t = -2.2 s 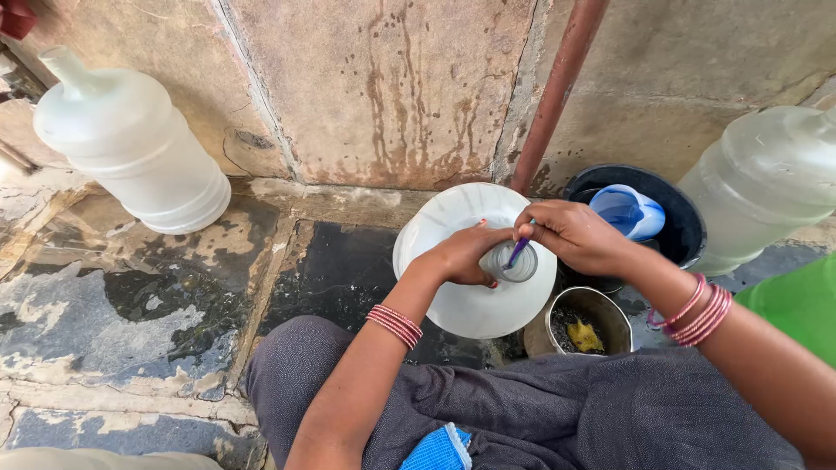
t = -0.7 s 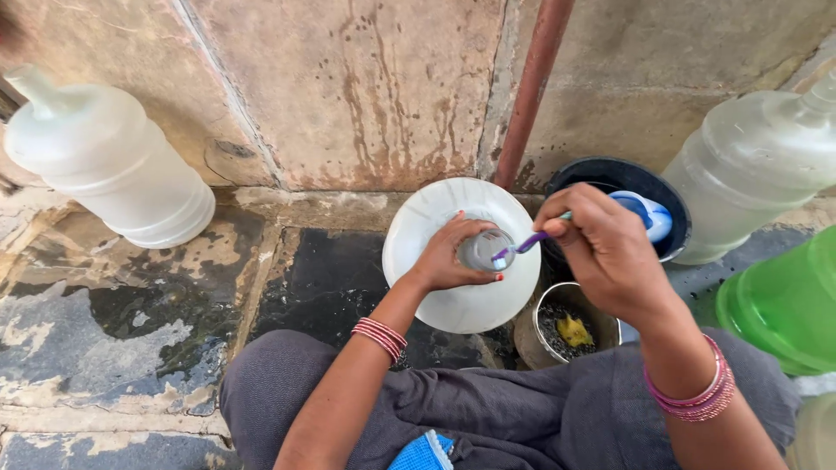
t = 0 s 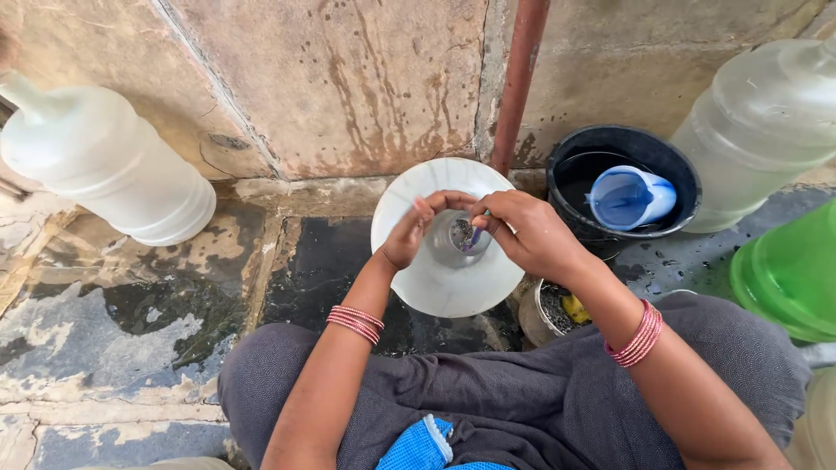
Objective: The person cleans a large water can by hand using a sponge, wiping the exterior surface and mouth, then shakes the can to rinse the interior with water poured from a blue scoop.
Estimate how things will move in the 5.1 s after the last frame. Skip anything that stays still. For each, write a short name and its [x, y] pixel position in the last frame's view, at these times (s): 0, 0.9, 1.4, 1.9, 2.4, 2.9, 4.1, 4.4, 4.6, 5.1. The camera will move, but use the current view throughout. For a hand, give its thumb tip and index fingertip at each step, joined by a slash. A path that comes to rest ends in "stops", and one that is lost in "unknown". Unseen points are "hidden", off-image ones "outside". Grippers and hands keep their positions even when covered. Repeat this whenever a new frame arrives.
large translucent water can: [451, 240] [451, 240] [453, 231] [456, 230] [470, 233] [436, 219] [418, 204] [402, 204] [399, 216] [389, 212]
purple and teal toothbrush: [478, 230] [450, 237] [453, 223] [436, 231] [520, 207] [577, 191] [574, 274] [553, 264] stops
yellow sponge: [575, 308] [575, 308] [575, 308] [575, 308] [575, 308] [575, 308] [575, 308] [555, 246] [533, 172] [416, 186]
left hand: [417, 195]/[471, 202] [323, 178]/[395, 157] [474, 235]/[452, 190] [487, 238]/[457, 195] [491, 245]/[473, 196] [462, 230]/[446, 170] [428, 216]/[418, 178] [396, 189]/[383, 171] [406, 176]/[397, 170] [392, 191]/[387, 184]
right hand: [477, 221]/[474, 213] [455, 241]/[454, 232] [468, 221]/[468, 214] [473, 210]/[465, 203] [478, 228]/[470, 220] [606, 175]/[600, 176] [560, 309]/[572, 303] [561, 250]/[573, 246] [524, 198]/[536, 191] [433, 210]/[423, 187]

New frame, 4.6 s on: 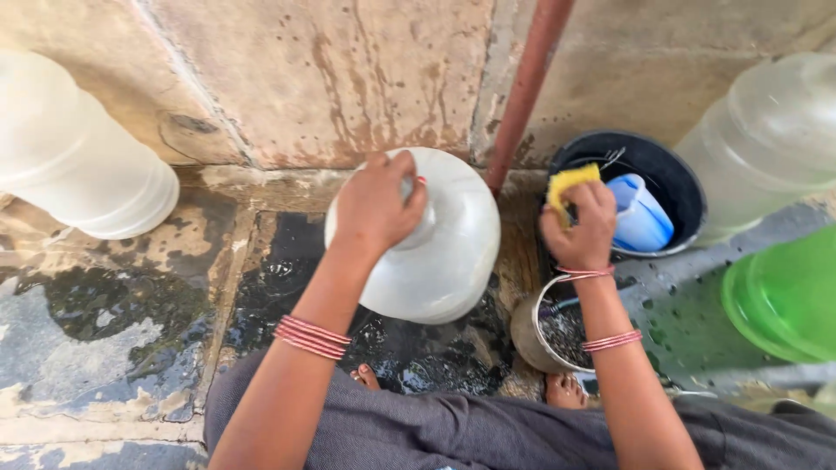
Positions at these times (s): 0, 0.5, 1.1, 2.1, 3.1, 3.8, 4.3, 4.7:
large translucent water can: [415, 236] [406, 235] [388, 236] [376, 242] [359, 260] [367, 247] [362, 252] [360, 252]
yellow sponge: [571, 187] [435, 199] [410, 273] [463, 227] [384, 227] [455, 245] [435, 235] [478, 275]
left hand: [421, 183]/[409, 176] [404, 202]/[399, 193] [351, 209]/[343, 204] [305, 210]/[293, 208] [251, 239]/[228, 229] [256, 213]/[235, 215] [241, 226]/[220, 226] [239, 219]/[219, 223]
right hand: [548, 210]/[563, 203] [445, 220]/[436, 193] [384, 329]/[359, 301] [470, 223]/[465, 209] [390, 236]/[384, 206] [458, 235]/[465, 226] [437, 245]/[438, 221] [482, 264]/[463, 265]

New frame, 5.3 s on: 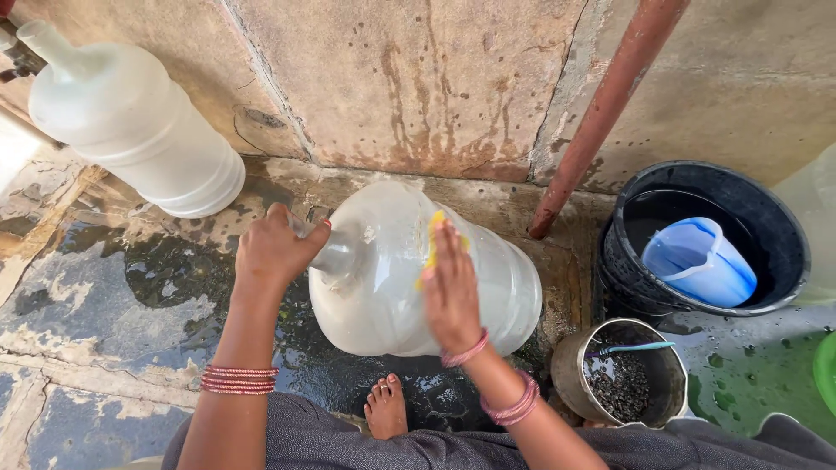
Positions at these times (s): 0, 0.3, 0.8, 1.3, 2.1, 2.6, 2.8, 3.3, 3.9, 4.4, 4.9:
large translucent water can: [418, 272] [417, 279] [417, 272] [429, 265] [427, 257] [418, 254] [417, 249] [404, 243] [394, 276] [403, 301] [413, 287]
yellow sponge: [435, 242] [477, 264] [497, 254] [486, 193] [516, 270] [539, 278] [531, 308] [530, 299] [502, 284] [462, 263] [408, 291]
left hand: [325, 230]/[288, 227] [327, 235]/[290, 224] [339, 224]/[295, 227] [419, 232]/[407, 221] [394, 229]/[385, 221] [368, 231]/[362, 224] [363, 226]/[358, 217] [362, 218]/[355, 211] [385, 214]/[360, 193] [442, 229]/[413, 204] [438, 209]/[412, 194]
right hand: [433, 271]/[441, 232] [475, 285]/[481, 247] [493, 276]/[497, 249] [457, 226]/[467, 189] [515, 264]/[521, 237] [538, 274]/[537, 266] [544, 291]/[525, 281] [540, 283]/[531, 274] [500, 253]/[490, 238] [464, 301]/[462, 263] [362, 357]/[358, 315]

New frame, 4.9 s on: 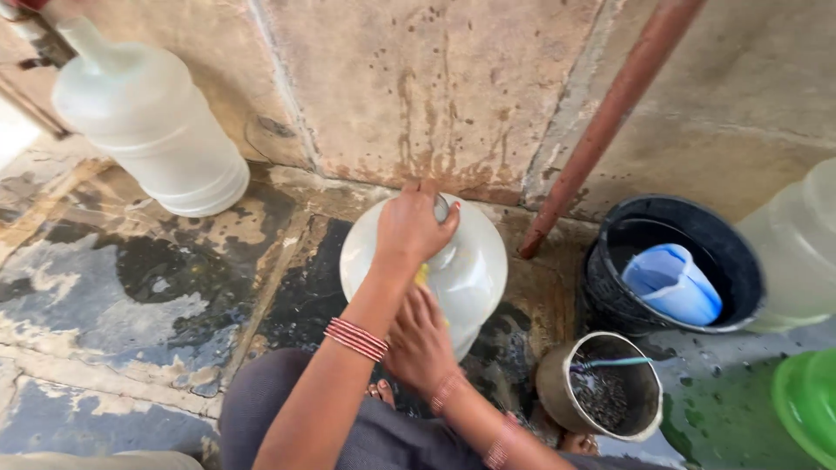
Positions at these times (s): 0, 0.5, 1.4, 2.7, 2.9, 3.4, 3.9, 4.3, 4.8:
large translucent water can: [428, 274] [422, 286] [411, 294] [408, 277] [419, 272] [406, 270] [420, 268] [430, 273] [435, 265]
yellow sponge: [423, 278] [466, 260] [414, 261] [513, 313] [481, 269] [509, 329] [506, 269] [422, 290] [451, 268]
left hand: [456, 206]/[432, 192] [449, 213]/[428, 203] [348, 226]/[329, 220] [342, 201]/[322, 200] [365, 201]/[339, 199] [332, 187]/[329, 186] [352, 193]/[342, 190] [357, 190]/[353, 192] [358, 185]/[354, 177]
right hand: [379, 336]/[378, 297] [447, 292]/[460, 252] [404, 311]/[400, 269] [516, 301]/[496, 300] [497, 267]/[483, 249] [513, 314]/[496, 311] [512, 264]/[511, 253] [412, 330]/[408, 295] [434, 304]/[453, 265]

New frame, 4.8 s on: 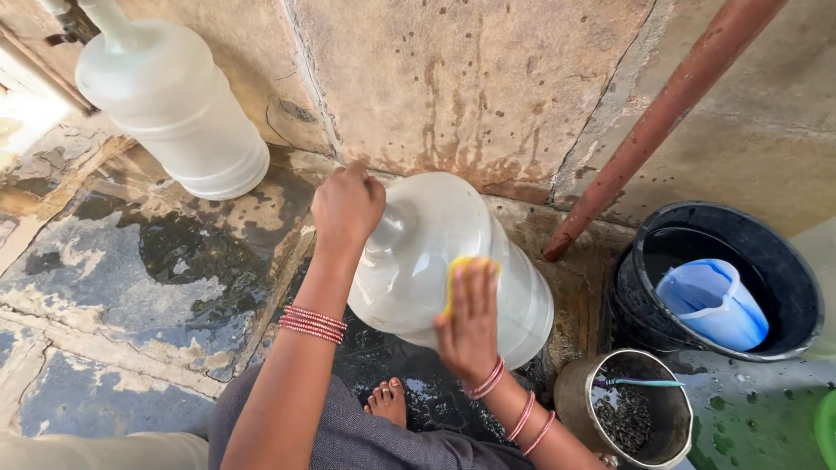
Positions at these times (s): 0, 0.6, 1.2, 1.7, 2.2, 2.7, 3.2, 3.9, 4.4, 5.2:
large translucent water can: [447, 269] [454, 267] [433, 265] [427, 268] [433, 259] [434, 269] [437, 269] [438, 268] [451, 260] [437, 257]
yellow sponge: [464, 274] [436, 317] [460, 293] [524, 275] [540, 287] [539, 300] [491, 260] [464, 293] [467, 274] [543, 276]
left hand: [369, 179]/[365, 170] [396, 193]/[385, 191] [365, 196]/[358, 191] [356, 198]/[347, 197] [341, 198]/[333, 194] [345, 205]/[322, 199] [339, 205]/[316, 198] [338, 203]/[311, 190] [362, 201]/[350, 202] [341, 203]/[329, 203]
right hand: [443, 312]/[467, 272] [434, 336]/[410, 320] [452, 321]/[473, 270] [528, 276]/[531, 262] [543, 285]/[543, 280] [549, 288]/[537, 288] [484, 277]/[499, 246] [439, 328]/[457, 292] [450, 312]/[474, 270] [543, 277]/[544, 262]

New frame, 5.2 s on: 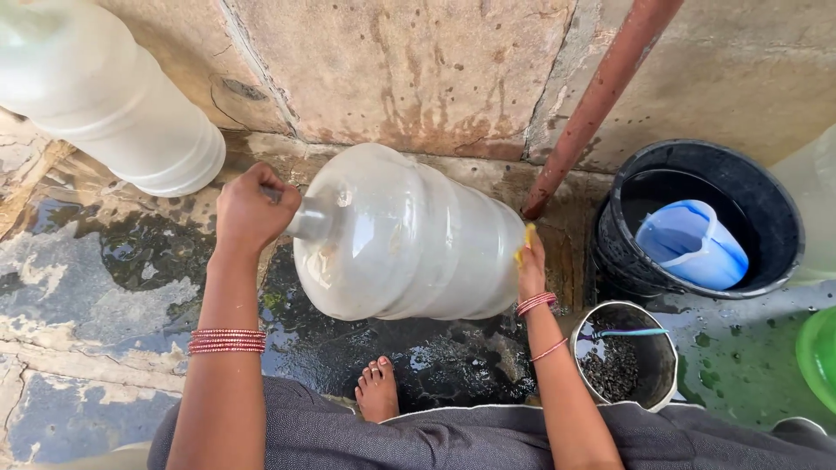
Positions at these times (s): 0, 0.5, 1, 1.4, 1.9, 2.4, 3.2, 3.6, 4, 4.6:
large translucent water can: [405, 238] [401, 240] [381, 251] [387, 230] [371, 235] [361, 237] [362, 241] [365, 240] [367, 241] [447, 270]
yellow sponge: [525, 243] [409, 255] [512, 250] [498, 239] [467, 274] [469, 277] [456, 225] [446, 256] [465, 212] [554, 220]
left hand: [292, 191]/[280, 192] [277, 194]/[264, 193] [228, 205]/[192, 228] [392, 211]/[360, 185] [456, 243]/[449, 215] [446, 238]/[438, 209] [438, 236]/[438, 215] [438, 236]/[439, 216] [441, 243]/[434, 218] [438, 227]/[411, 206]
right hand: [525, 244]/[526, 227] [388, 298]/[403, 252] [506, 247]/[499, 254] [481, 243]/[502, 229] [452, 292]/[480, 268] [508, 249]/[453, 253] [472, 227]/[458, 215] [448, 280]/[446, 257] [473, 215]/[462, 208] [546, 239]/[555, 216]

